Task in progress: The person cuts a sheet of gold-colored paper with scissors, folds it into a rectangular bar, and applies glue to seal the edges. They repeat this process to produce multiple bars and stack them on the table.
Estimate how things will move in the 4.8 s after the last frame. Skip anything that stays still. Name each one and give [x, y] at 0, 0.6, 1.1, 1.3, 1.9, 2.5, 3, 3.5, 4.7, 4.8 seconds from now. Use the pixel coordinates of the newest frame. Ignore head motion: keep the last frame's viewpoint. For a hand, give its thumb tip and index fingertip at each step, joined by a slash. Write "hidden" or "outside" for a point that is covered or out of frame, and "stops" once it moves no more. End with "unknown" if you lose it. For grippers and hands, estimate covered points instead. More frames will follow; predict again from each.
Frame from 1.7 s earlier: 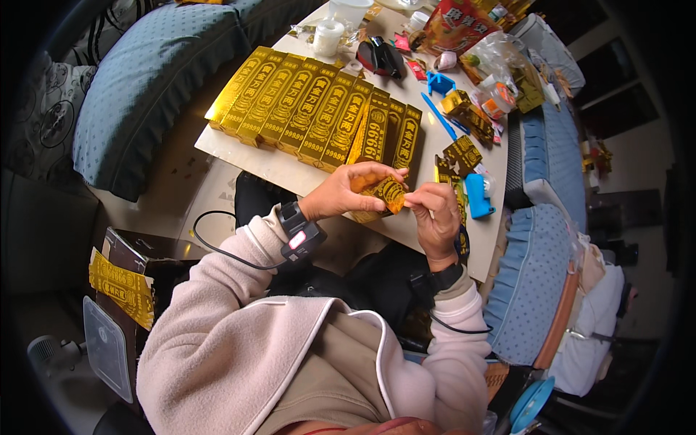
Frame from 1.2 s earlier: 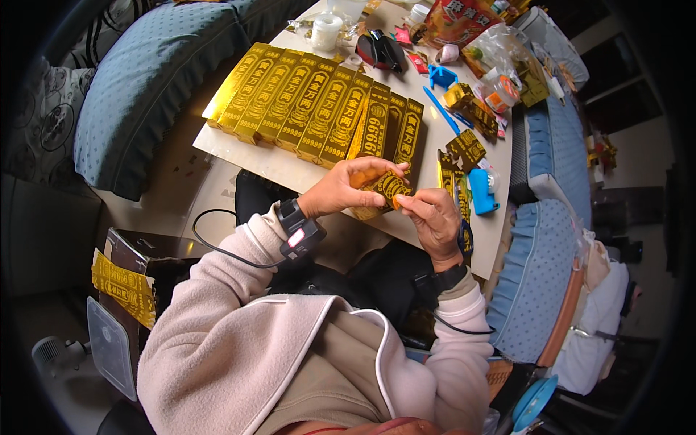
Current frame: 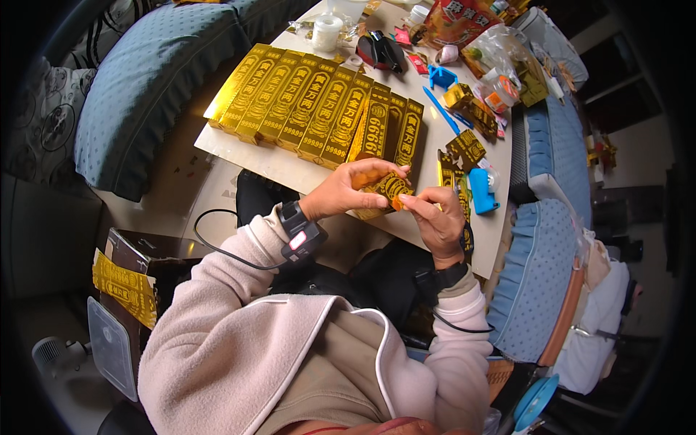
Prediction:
gold paper bar: [384, 195] [385, 196] [271, 204] [232, 211] [279, 191] [363, 177] stops
left hand: [385, 206]/[400, 170] [386, 210]/[402, 174] [267, 224]/[277, 175] [232, 222]/[235, 179] [278, 201]/[280, 157] [373, 192]/[370, 154] [374, 192]/[370, 155] [376, 193]/[374, 158] [372, 191]/[371, 152] [372, 191]/[373, 153]
right hand: [405, 207]/[404, 198] [401, 210]/[414, 189] [311, 211]/[313, 186] [286, 197]/[284, 173] [314, 162]/[321, 161] [377, 186]/[380, 178] [377, 185]/[381, 176] stops

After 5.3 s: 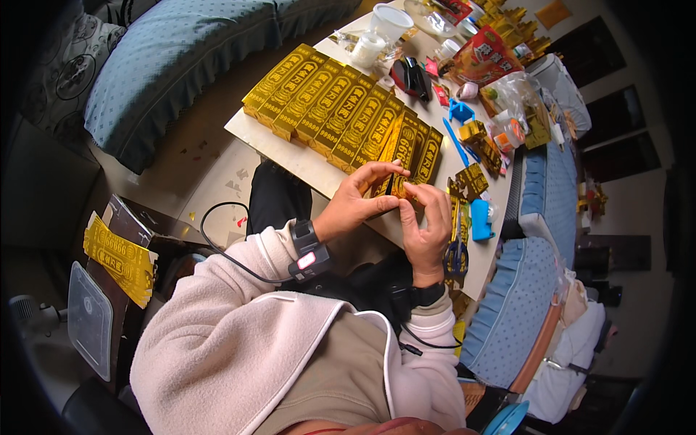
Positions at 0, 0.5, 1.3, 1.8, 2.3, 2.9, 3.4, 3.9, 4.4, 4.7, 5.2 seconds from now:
gold paper bar: [388, 187] [388, 189] [390, 192] [390, 192] [393, 191] [393, 191] [394, 193] [395, 192] [397, 203] [394, 203] [349, 211]
left hand: [397, 202]/[400, 169] [397, 204]/[402, 171] [395, 211]/[399, 172] [395, 208]/[399, 174] [396, 204]/[396, 171] [394, 205]/[393, 174] [395, 207]/[395, 175] [395, 206]/[395, 174] [400, 224]/[399, 183] [393, 221]/[394, 177] [344, 225]/[344, 182]
right hand: [402, 199]/[410, 187] [400, 202]/[409, 188] [399, 205]/[407, 196] [398, 205]/[407, 197] [400, 206]/[409, 200] [400, 207]/[410, 199] [406, 214]/[410, 204] [400, 208]/[410, 200] [384, 216]/[428, 192] [381, 221]/[426, 189] [351, 233]/[377, 180]

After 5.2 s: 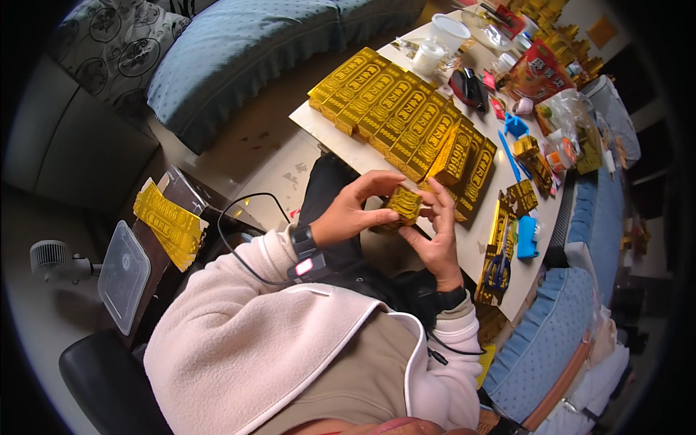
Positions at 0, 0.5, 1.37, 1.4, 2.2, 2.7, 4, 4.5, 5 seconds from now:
gold paper bar: [400, 207] [325, 187] [405, 178] [411, 180] [438, 196] stops
left hand: [394, 218]/[399, 178] [319, 190]/[315, 158] [399, 188]/[399, 149] [406, 190]/[407, 151] [440, 205]/[448, 179] [439, 205]/[448, 184] [442, 206]/[449, 188] stops
right hand: [400, 229]/[430, 180] [354, 186]/[360, 168] [446, 187]/[450, 183] [454, 189]/[458, 186] [459, 213]/[465, 203] [460, 221]/[467, 207] [447, 217]/[464, 214] [445, 215]/[456, 212] [444, 216]/[454, 217]

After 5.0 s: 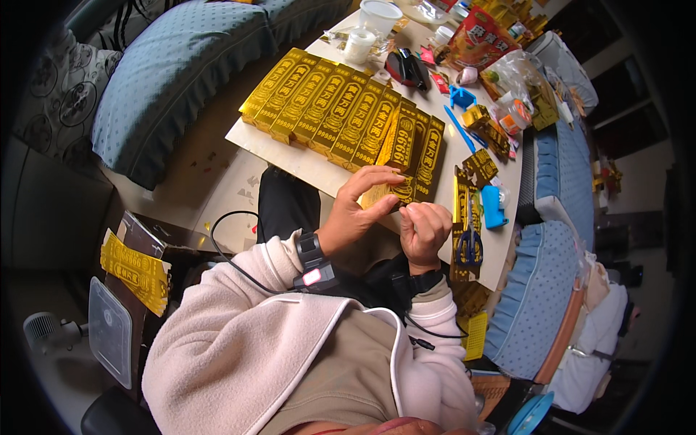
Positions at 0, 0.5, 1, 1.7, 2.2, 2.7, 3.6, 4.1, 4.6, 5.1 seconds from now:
gold paper bar: [387, 194] [387, 194] [388, 194] [395, 191] [313, 213] [257, 201] [395, 184] [399, 190] stops
left hand: [395, 200]/[399, 181] [395, 200]/[400, 181] [395, 200]/[399, 181] [396, 214]/[395, 174] [315, 227]/[304, 179] [262, 209]/[243, 169] [397, 202]/[392, 154] [402, 207]/[409, 169] [403, 209]/[411, 178] [402, 208]/[411, 182]
right hand: [399, 208]/[409, 209] [394, 214]/[409, 204] [402, 205]/[414, 197] [376, 210]/[424, 186] [331, 235]/[340, 188] [299, 181]/[299, 171] [417, 188]/[426, 185] [416, 197]/[424, 194] [411, 205]/[417, 202] [408, 207]/[413, 203]

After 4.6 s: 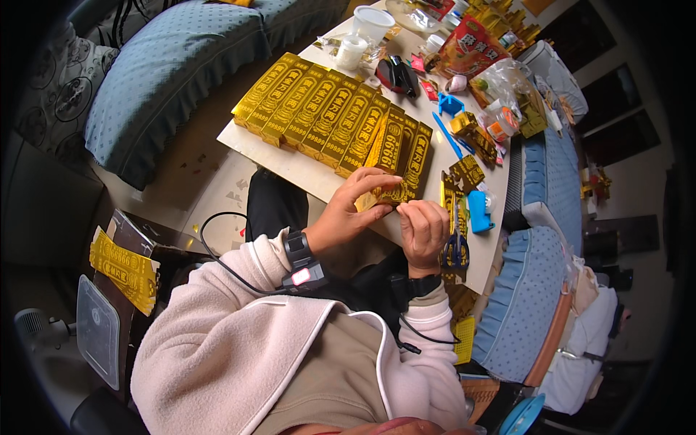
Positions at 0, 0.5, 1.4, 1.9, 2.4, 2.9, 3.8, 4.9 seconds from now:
gold paper bar: [385, 194] [384, 194] [387, 193] [388, 198] [388, 201] [386, 205] [255, 195] [362, 178]
left hand: [389, 212]/[398, 181] [389, 211]/[398, 185] [386, 211]/[396, 183] [386, 218]/[388, 169] [386, 217]/[392, 177] [387, 221]/[391, 183] [257, 202]/[245, 170] [371, 192]/[362, 156]
right hand: [398, 208]/[404, 204] [395, 210]/[399, 206] [387, 215]/[395, 209] [394, 210]/[410, 197] [408, 213]/[410, 189] [411, 220]/[405, 192] [282, 169]/[286, 166] [367, 189]/[368, 180]

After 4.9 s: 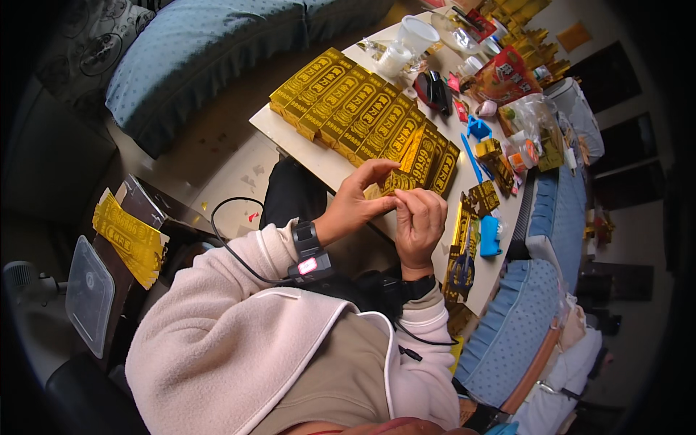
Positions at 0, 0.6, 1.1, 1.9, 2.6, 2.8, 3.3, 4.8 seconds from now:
gold paper bar: [394, 187] [392, 186] [392, 190] [390, 193] [385, 242] [410, 231] [445, 213] [443, 213]
gold paper bar: [419, 156] [419, 156] [419, 156] [419, 156] [419, 156] [419, 156] [423, 154] [262, 64]
left hand: [399, 202]/[396, 165] [399, 203]/[398, 165] [398, 210]/[398, 170] [384, 213]/[391, 175] [370, 250]/[384, 216] [383, 209]/[390, 171] [427, 182]/[425, 129] [242, 82]/[246, 75]
right hand: [397, 199]/[401, 190] [393, 202]/[400, 189] [397, 219]/[402, 190] [391, 207]/[403, 189] [398, 265]/[426, 231] [421, 263]/[440, 241] [429, 225]/[455, 232] [427, 234]/[447, 232]

